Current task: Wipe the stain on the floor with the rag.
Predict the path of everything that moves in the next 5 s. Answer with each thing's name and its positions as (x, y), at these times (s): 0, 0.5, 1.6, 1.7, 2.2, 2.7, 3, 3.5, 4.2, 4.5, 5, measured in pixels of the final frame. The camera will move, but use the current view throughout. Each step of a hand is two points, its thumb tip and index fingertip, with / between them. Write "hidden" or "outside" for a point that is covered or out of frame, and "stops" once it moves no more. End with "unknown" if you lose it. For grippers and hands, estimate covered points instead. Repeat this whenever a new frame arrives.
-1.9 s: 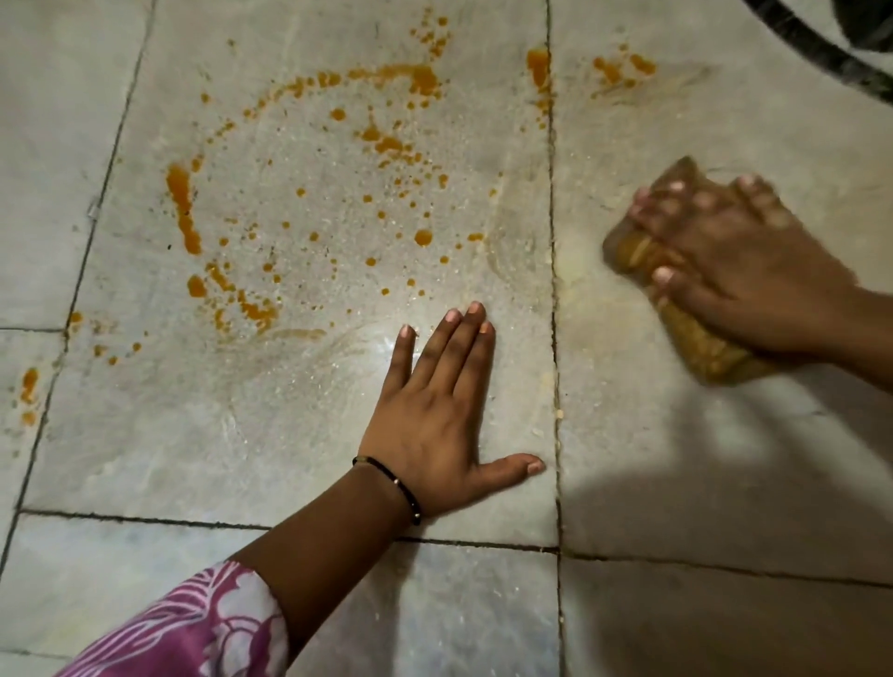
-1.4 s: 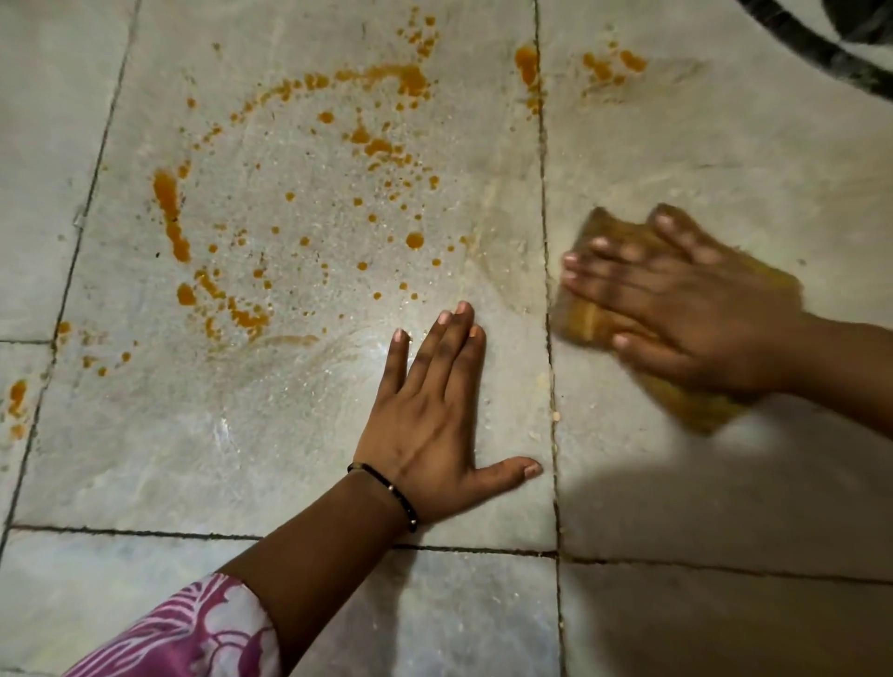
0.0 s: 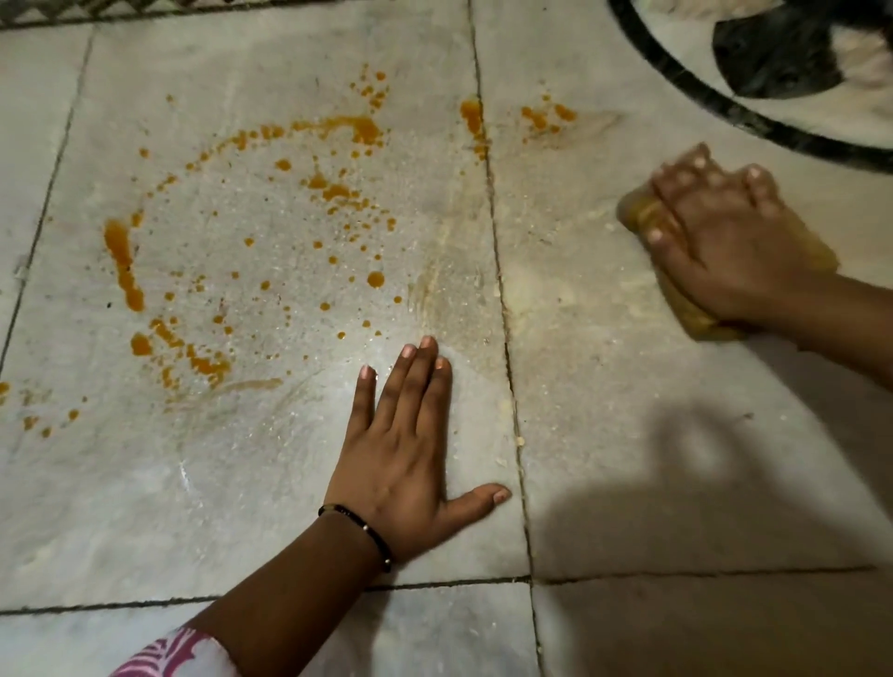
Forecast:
mustard-brown rag: (723, 248) (773, 361) (291, 620) (217, 523) (409, 516) (278, 468) (431, 387) (390, 486) (67, 576) (210, 471) (258, 380)
left hand: (507, 476)/(440, 363) (506, 478)/(441, 363) (104, 574)/(119, 465) (84, 556)/(97, 464) (179, 611)/(173, 500) (179, 610)/(170, 498) (176, 612)/(170, 499) (173, 613)/(166, 498) outside outside outside
right hand: (651, 229)/(664, 175) (695, 365)/(680, 291) outside/(219, 617) (171, 609)/(152, 520) (364, 567)/(386, 469) (233, 531)/(259, 424) (361, 382)/(416, 316) (336, 509)/(372, 425) (54, 494)/(91, 480) (174, 447)/(230, 385) (209, 423)/(238, 343)

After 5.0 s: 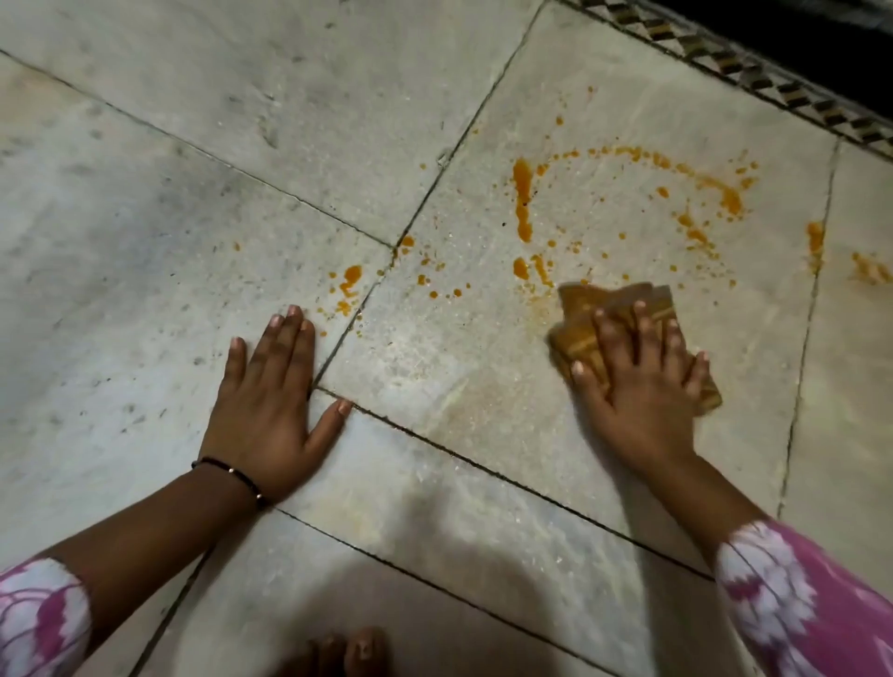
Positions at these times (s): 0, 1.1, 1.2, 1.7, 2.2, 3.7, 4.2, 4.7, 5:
mustard-brown rag: (631, 352) (369, 287) (463, 264) (370, 271) (597, 399) (474, 430) (631, 330) (615, 286) (538, 369)
left hand: (344, 398)/(308, 328) (264, 405)/(226, 340) (269, 406)/(228, 343) (267, 402)/(234, 343) (379, 354)/(349, 287) (362, 225)/(363, 200) (438, 330)/(424, 248) stops
right hand: (578, 362)/(602, 312) (322, 318)/(321, 266) (410, 271)/(419, 228) (328, 285)/(324, 246) (565, 431)/(556, 396) (410, 464)/(427, 401) (577, 324)/(601, 288) (563, 285)/(581, 244) (477, 372)/(497, 324)

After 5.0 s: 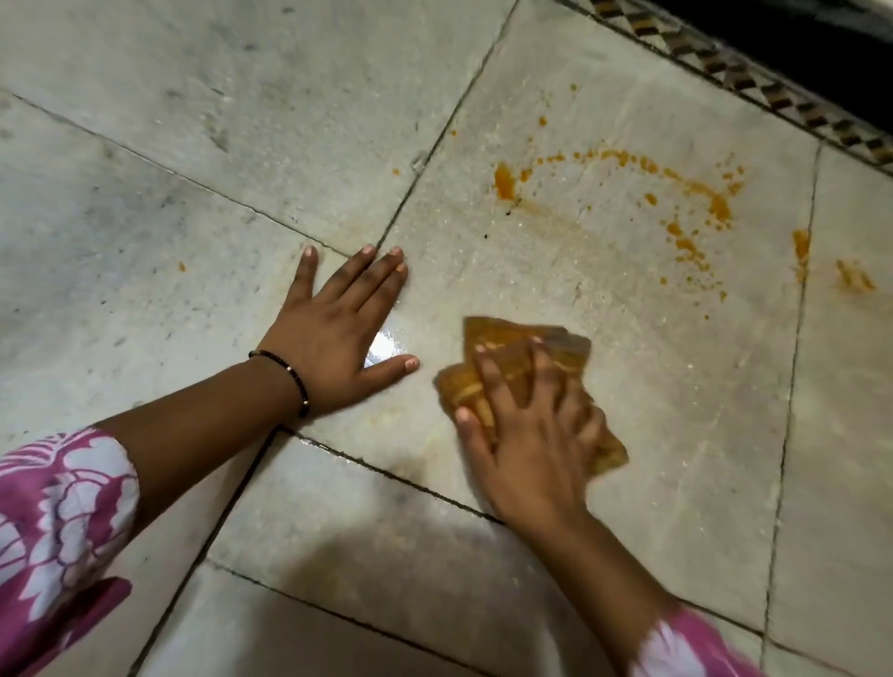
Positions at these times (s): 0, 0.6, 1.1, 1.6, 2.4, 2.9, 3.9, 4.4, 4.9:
mustard-brown rag: (527, 398) (538, 373) (714, 377) (745, 326) (741, 383) (768, 356) (821, 367) (789, 323) (794, 332)
left hand: (418, 352)/(401, 264) (418, 351)/(398, 267) (520, 378)/(543, 277) (630, 356)/(571, 289) (628, 360)/(565, 295) (629, 359)/(564, 295) (625, 360)/(566, 296) (621, 361)/(566, 296) (631, 362)/(572, 301)
right hand: (462, 404)/(481, 347) (480, 406)/(488, 333) (699, 430)/(654, 356) (719, 335)/(689, 287) (706, 414)/(673, 355) (724, 358)/(705, 305) (776, 360)/(761, 312) (751, 312)/(741, 265) (769, 316)/(753, 274)

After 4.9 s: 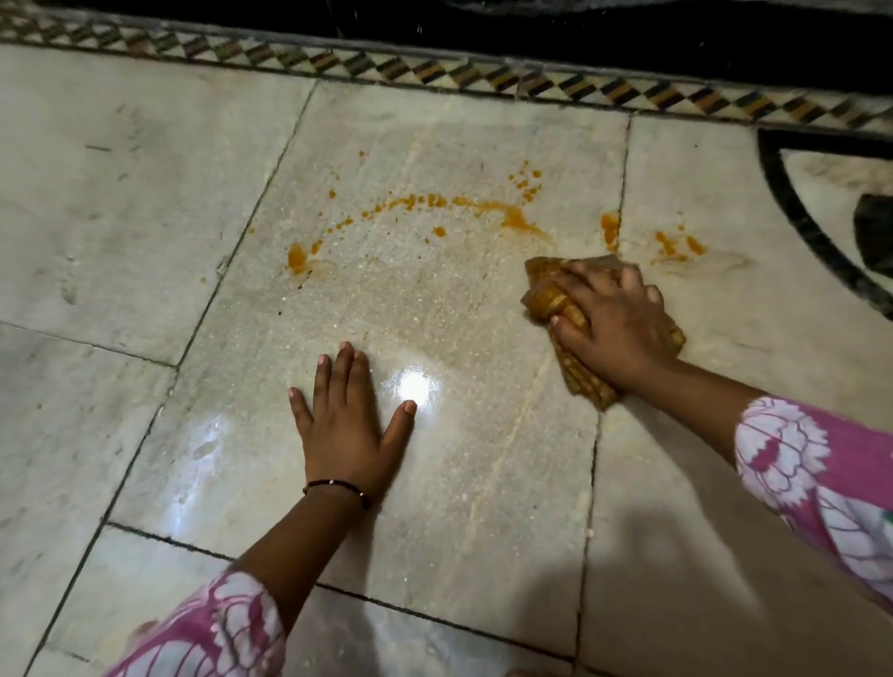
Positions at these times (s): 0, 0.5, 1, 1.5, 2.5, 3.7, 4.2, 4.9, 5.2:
mustard-brown rag: (597, 324) (798, 384) (770, 381) (605, 261) (730, 222) (763, 274) (748, 357) (728, 392) (715, 262)
left hand: (407, 398)/(361, 350) (499, 405)/(506, 351) stops
right hand: (553, 318)/(555, 274) (746, 354)/(759, 315) (721, 362)/(722, 327) (560, 272)/(559, 232) (676, 200)/(697, 175) (701, 263)/(730, 216) (678, 355)/(708, 299) (707, 446)/(668, 380) (653, 256)/(681, 218)

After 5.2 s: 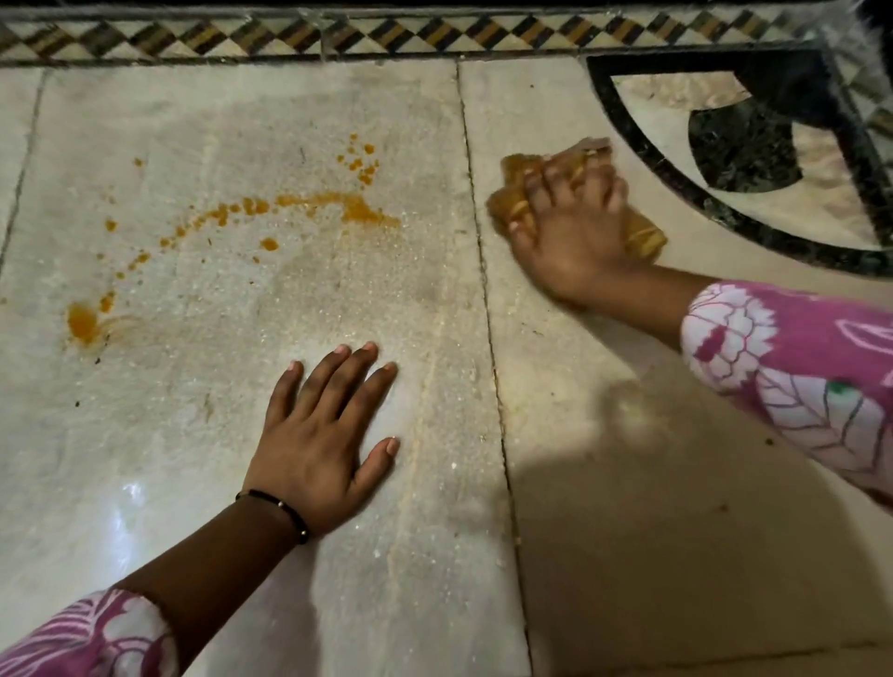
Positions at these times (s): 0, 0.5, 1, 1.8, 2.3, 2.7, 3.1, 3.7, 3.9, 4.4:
mustard-brown rag: (573, 214) (635, 230) (595, 287) (536, 247) (358, 442) (214, 487) (77, 313) (39, 316) (182, 325) (148, 338)
left hand: (391, 434)/(387, 367) (392, 436)/(387, 368) (392, 435)/(386, 366) (391, 441)/(387, 372) outside/(1, 412) outside outside outside outside outside
right hand: (511, 222)/(532, 171) (578, 228)/(587, 183) (562, 332)/(546, 287) (469, 273)/(476, 222) (357, 525)/(302, 442) (185, 580)/(158, 492) (13, 348)/outside outside (115, 341)/(141, 273) (81, 362)/(96, 293)

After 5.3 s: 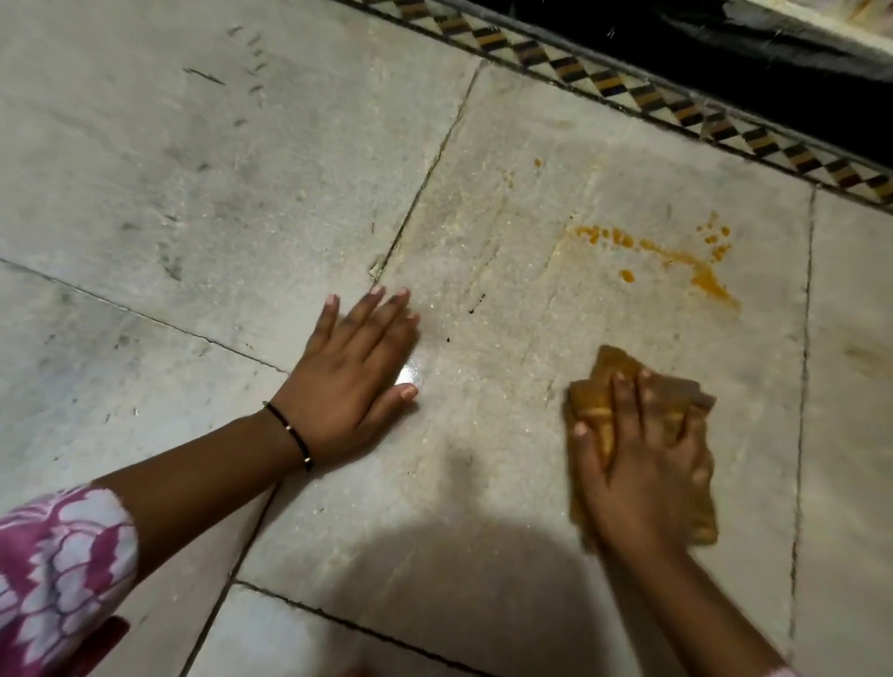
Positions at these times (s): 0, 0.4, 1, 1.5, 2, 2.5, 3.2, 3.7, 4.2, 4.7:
mustard-brown rag: (640, 447) (543, 309) (734, 291) (768, 315) (715, 346) (619, 330) (664, 390) (585, 308) (574, 202) (619, 228)
left hand: (419, 378)/(413, 317) (505, 296)/(507, 235) (515, 316)/(513, 243) (515, 317)/(512, 243) (514, 315)/(511, 244) (515, 315)/(513, 240) (517, 315)/(512, 244) (478, 304)/(438, 222) (458, 301)/(425, 223) (459, 299)/(425, 225)
right hand: (577, 426)/(613, 384) (487, 285)/(512, 240) (704, 252)/(740, 234) (743, 278)/(763, 254) (675, 330)/(679, 285) (576, 333)/(574, 283) (617, 379)/(618, 331) (539, 291)/(543, 251) (536, 166)/(550, 144) (583, 196)/(585, 168)

